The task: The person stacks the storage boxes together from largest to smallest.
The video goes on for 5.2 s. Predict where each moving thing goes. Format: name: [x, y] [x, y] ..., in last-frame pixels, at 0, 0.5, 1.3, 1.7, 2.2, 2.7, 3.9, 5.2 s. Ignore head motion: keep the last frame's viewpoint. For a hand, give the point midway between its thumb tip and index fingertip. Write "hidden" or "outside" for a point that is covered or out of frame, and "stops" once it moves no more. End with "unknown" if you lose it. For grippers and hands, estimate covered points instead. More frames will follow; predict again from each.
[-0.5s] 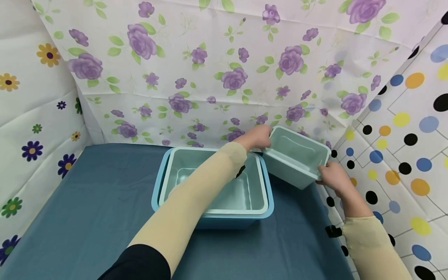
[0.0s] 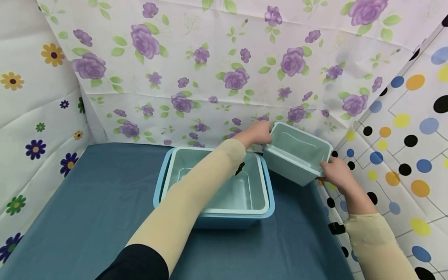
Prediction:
small mint green storage box: [298, 152] [298, 149] [292, 143] [291, 140] [288, 137] [286, 133] [268, 130] [250, 134]
left hand: [262, 137] [261, 133] [254, 129] [251, 128] [248, 126] [245, 123] [225, 121] [216, 128]
right hand: [314, 163] [314, 159] [310, 151] [308, 149] [305, 145] [304, 140] [290, 135] [275, 135]

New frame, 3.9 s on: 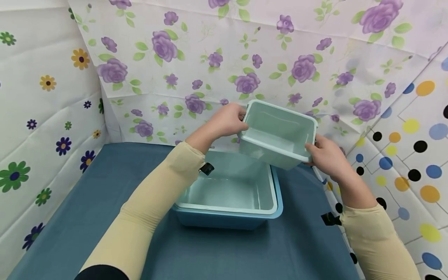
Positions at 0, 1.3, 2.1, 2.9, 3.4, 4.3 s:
small mint green storage box: [278, 133] [260, 136] [253, 137] [246, 141] [242, 143] [239, 149]
left hand: [237, 123] [228, 130] [220, 134] [214, 135] [209, 136] [206, 142]
right hand: [299, 138] [285, 138] [279, 138] [272, 141] [270, 143] [266, 148]

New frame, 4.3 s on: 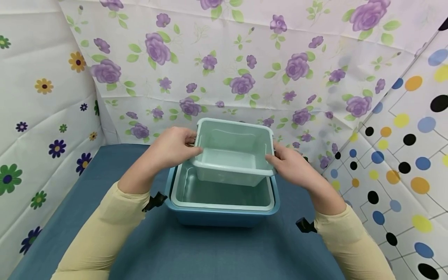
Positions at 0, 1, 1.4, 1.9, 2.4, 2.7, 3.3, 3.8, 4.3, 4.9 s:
small mint green storage box: [233, 150] [231, 157] [231, 159] [231, 161] [230, 164] [230, 165] [229, 168] [228, 170] stops
left hand: [200, 143] [198, 149] [198, 150] [194, 159] [192, 161] [192, 162] [192, 165] [191, 167] [191, 169] [190, 171]
right hand: [261, 148] [258, 155] [257, 156] [257, 157] [257, 159] [256, 160] [255, 162] [254, 164] [254, 165] [254, 173]

